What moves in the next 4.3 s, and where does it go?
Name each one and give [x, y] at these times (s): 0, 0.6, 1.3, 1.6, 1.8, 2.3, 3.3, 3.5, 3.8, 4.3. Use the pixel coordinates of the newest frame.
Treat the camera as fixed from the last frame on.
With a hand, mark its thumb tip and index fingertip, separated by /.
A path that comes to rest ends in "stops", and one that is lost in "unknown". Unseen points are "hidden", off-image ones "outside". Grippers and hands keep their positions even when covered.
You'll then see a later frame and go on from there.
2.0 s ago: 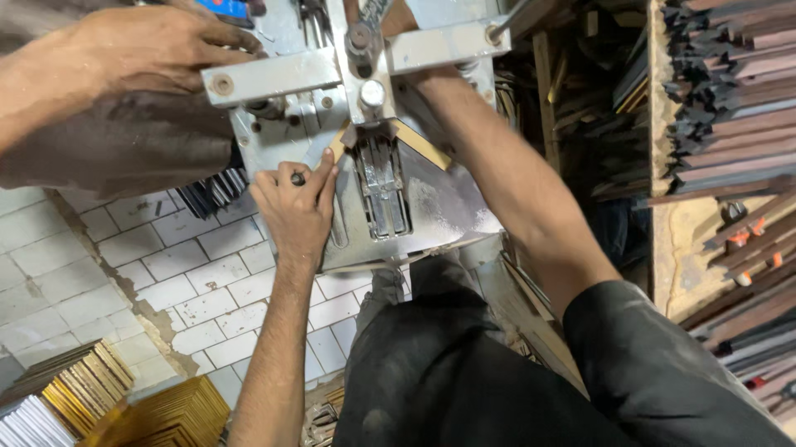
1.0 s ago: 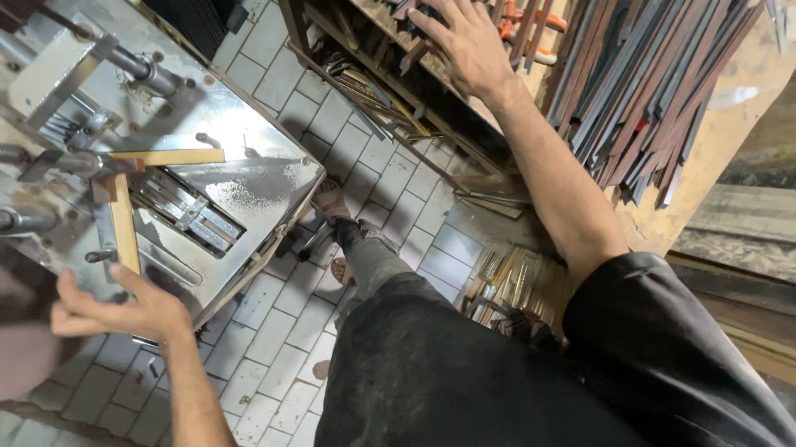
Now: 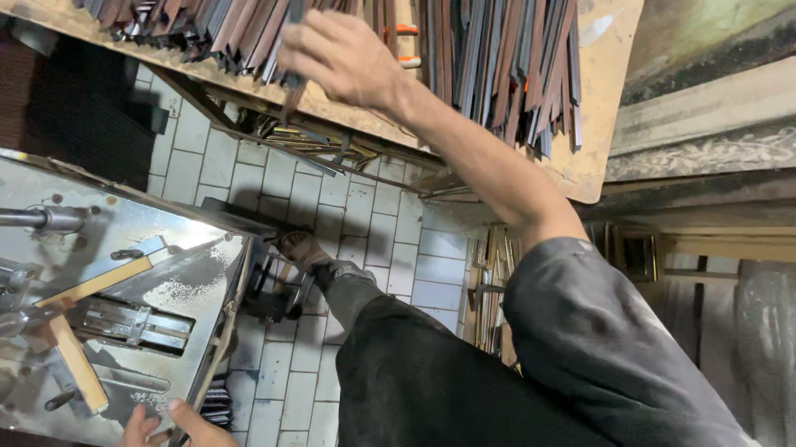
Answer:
shorter brown frame moulding strip: [294, 43] [227, 356] [245, 369] [216, 368] [187, 401] [171, 438] outside outside [176, 446] outside
longer brown frame moulding strip: hidden hidden hidden hidden [533, 197] [359, 244] [305, 302] [303, 297] [306, 283] [273, 312]
left hand: [173, 402]/[138, 411] [203, 349]/[227, 334] [245, 364]/[240, 353] [229, 368]/[201, 370] [184, 390]/[169, 384] [194, 432]/[186, 423] outside/[150, 439] outside [185, 436]/[161, 431] [183, 427]/[138, 439]
right hand: [288, 69]/[274, 57] [554, 90]/[555, 82] [643, 63]/[630, 65] [547, 100]/[523, 108] [571, 100]/[536, 119] [375, 250]/[355, 264] [298, 304]/[266, 321] [308, 288]/[270, 313] [306, 297]/[286, 298] [338, 358]/[347, 349]

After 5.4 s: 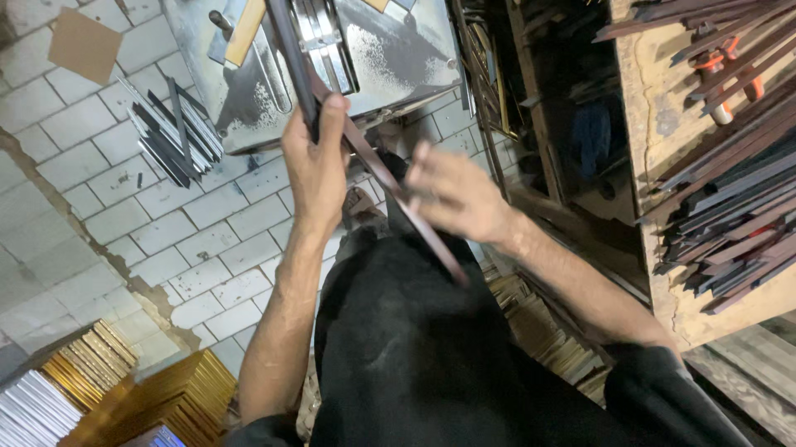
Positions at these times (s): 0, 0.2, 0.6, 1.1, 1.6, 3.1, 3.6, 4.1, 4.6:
shorter brown frame moulding strip: [306, 99] [328, 95] [232, 113] [231, 95] [232, 87] [233, 82] [236, 62] [240, 47] [232, 45]
longer brown frame moulding strip: [386, 176] [352, 144] [423, 83] [459, 81] [466, 88] hidden hidden hidden [434, 63]
left hand: [340, 106]/[349, 115] [340, 96]/[344, 102] [249, 98]/[234, 75] [260, 76]/[257, 50] [254, 73]/[254, 55] [263, 41]/[246, 46] [253, 38]/[252, 26] [248, 41]/[241, 12] [245, 40]/[240, 21]
right hand: [421, 191]/[412, 181] [387, 164]/[388, 108] [423, 99]/[418, 64] [419, 64]/[409, 38] [420, 72]/[412, 50] unknown

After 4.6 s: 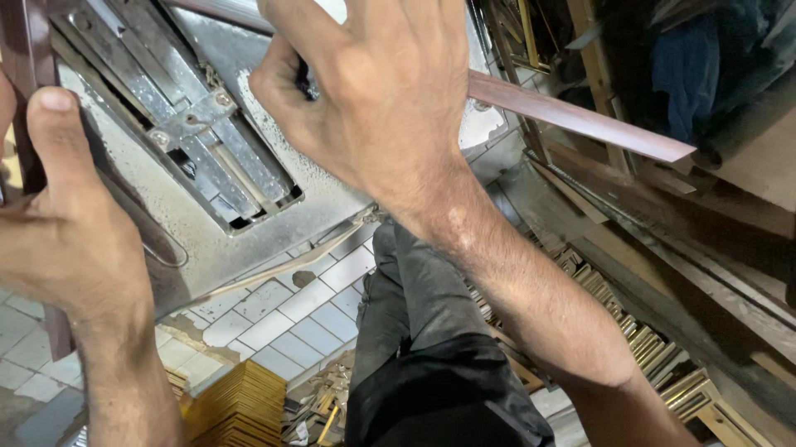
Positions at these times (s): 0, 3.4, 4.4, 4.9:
shorter brown frame moulding strip: [37, 155] [105, 148] [45, 150] [31, 152]
longer brown frame moulding strip: [442, 77] [444, 35] [423, 67] [431, 75]
left hand: [61, 136]/[35, 97] [126, 74]/[74, 46] [73, 137]/[11, 91] [56, 155]/[18, 115]

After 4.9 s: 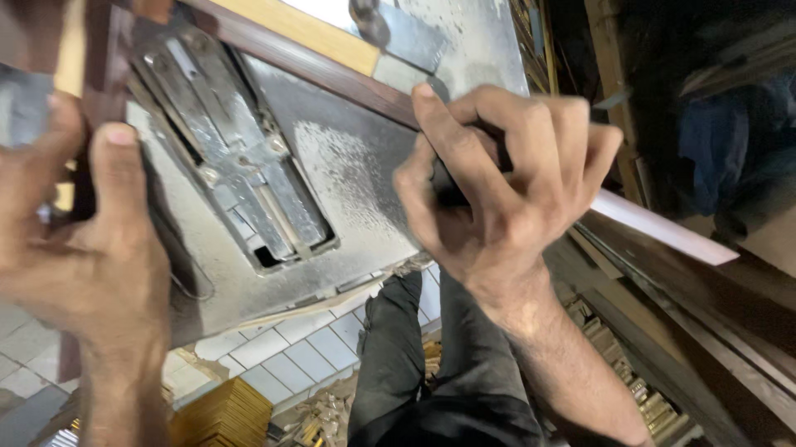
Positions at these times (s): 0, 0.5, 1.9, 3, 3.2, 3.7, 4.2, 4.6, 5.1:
shorter brown frame moulding strip: [93, 174] [94, 188] [137, 189] [144, 180] [151, 175] [153, 186] [158, 212] [164, 189] [197, 219]
longer brown frame moulding strip: [466, 137] [468, 121] [481, 98] [474, 95] [472, 97] [467, 110] [474, 126] [479, 111] [466, 95]
left hand: [115, 177]/[89, 140] [125, 159]/[93, 125] [178, 164]/[138, 116] [186, 115]/[143, 88] [190, 111]/[148, 82] [199, 124]/[157, 92] [215, 144]/[171, 117] [215, 125]/[175, 98] [223, 157]/[183, 142]
right hand: [417, 132]/[420, 96] [416, 108]/[422, 73] [366, 78]/[350, 23] [331, 62]/[326, 12] [319, 60]/[316, 12] [333, 72]/[327, 23] [336, 91]/[326, 40] [340, 70]/[333, 19] [436, 125]/[445, 87]

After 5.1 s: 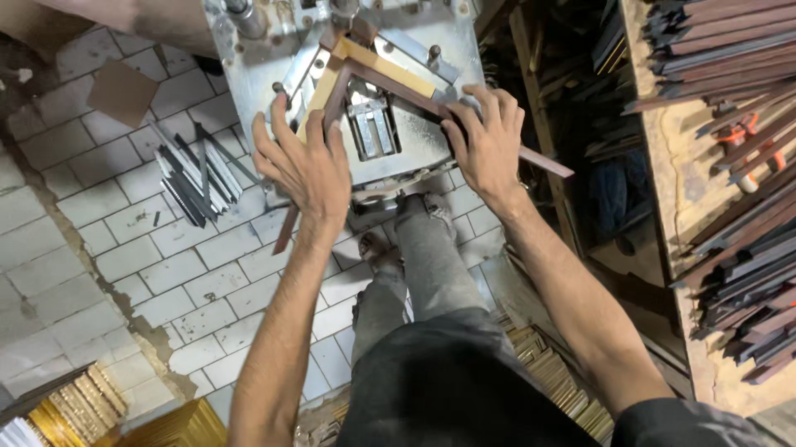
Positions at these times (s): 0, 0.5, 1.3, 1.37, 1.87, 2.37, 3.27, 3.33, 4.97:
shorter brown frame moulding strip: [311, 159] [233, 273] [304, 274] [322, 258] [448, 166] hidden hidden hidden hidden
longer brown frame moulding strip: [460, 119] [464, 276] [476, 239] [485, 237] [585, 201] hidden hidden hidden hidden
left hand: [336, 127]/[319, 116] [267, 274]/[253, 271] [336, 254]/[315, 235] [358, 261]/[338, 226] [322, 101]/[314, 83] [319, 92]/[302, 74] [326, 119]/[318, 98] [326, 121]/[320, 100] [330, 127]/[322, 104]
right hand: [446, 126]/[452, 106] [458, 290]/[464, 279] [497, 254]/[507, 240] [499, 246]/[509, 231] [588, 223]/[603, 202] [787, 225]/[789, 208] unknown

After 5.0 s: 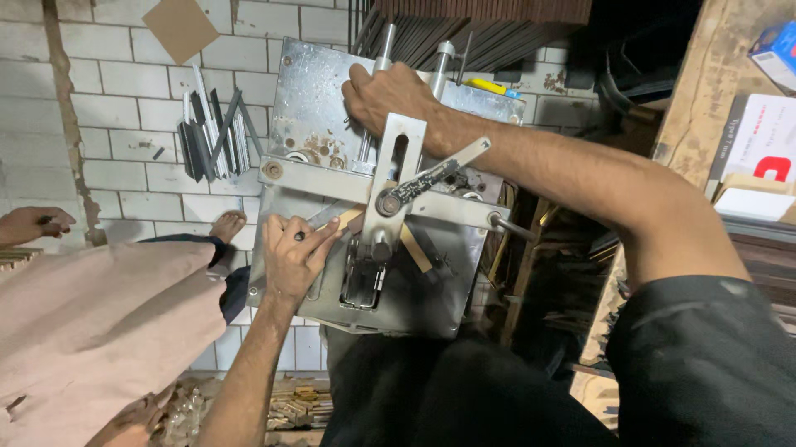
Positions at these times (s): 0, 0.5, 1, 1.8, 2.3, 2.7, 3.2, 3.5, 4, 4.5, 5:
left hand: [338, 238]/[340, 222] [338, 229]/[338, 214] [339, 228]/[339, 214] [339, 228]/[341, 214] [342, 228]/[341, 212] [346, 228]/[344, 213] [345, 206]/[342, 190] [349, 209]/[346, 194] [349, 210]/[342, 198] [340, 291]/[348, 279] [580, 406]/[587, 388]
right hand: [363, 103]/[366, 85] [435, 45]/[443, 51] [421, 36]/[442, 37] [443, 65]/[450, 64] [436, 66]/[450, 26] [433, 53]/[481, 64] [438, 58]/[438, 22] [427, 41]/[442, 18] [559, 41]/[560, 39] outside outside

